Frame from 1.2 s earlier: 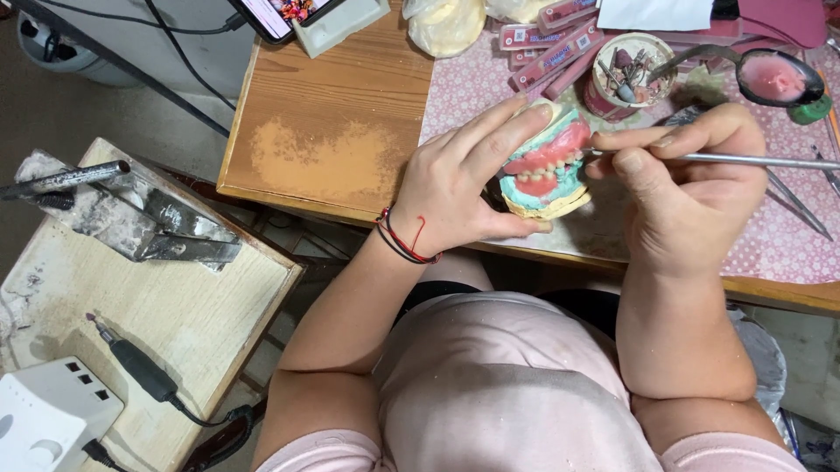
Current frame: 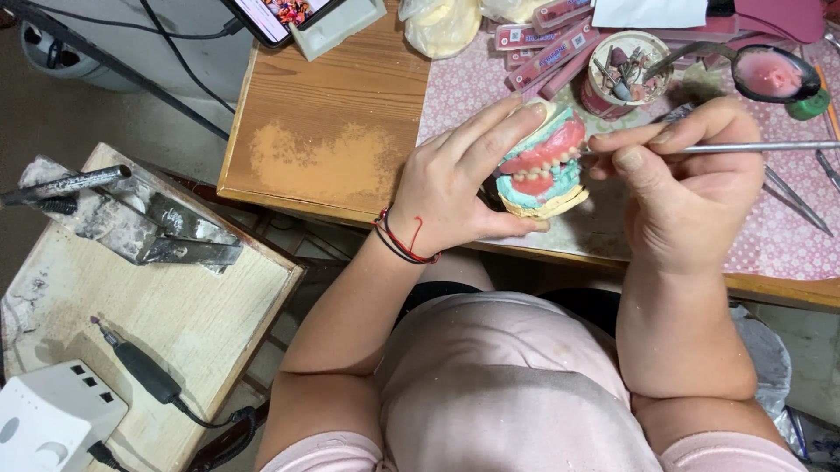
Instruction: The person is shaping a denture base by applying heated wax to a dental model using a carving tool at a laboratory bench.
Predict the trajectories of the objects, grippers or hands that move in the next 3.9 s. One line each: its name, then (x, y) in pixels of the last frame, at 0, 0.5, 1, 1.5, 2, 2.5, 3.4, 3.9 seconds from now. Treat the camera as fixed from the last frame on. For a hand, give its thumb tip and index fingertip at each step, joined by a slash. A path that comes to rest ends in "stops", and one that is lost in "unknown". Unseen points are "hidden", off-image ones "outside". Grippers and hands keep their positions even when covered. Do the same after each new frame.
dental model with pink wax dentures: (542, 163) (545, 164) (544, 168) (551, 160) (561, 159) (559, 163) (547, 160) (546, 160)
metal wax carving tool: (724, 148) (743, 152) (751, 161) outside outside outside (709, 209) (691, 210)
right hand: (627, 147)/(670, 145) (652, 152)/(690, 148) (675, 150)/(722, 157) outside outside outside/(839, 37) (614, 162)/(650, 175) (604, 166)/(641, 178)

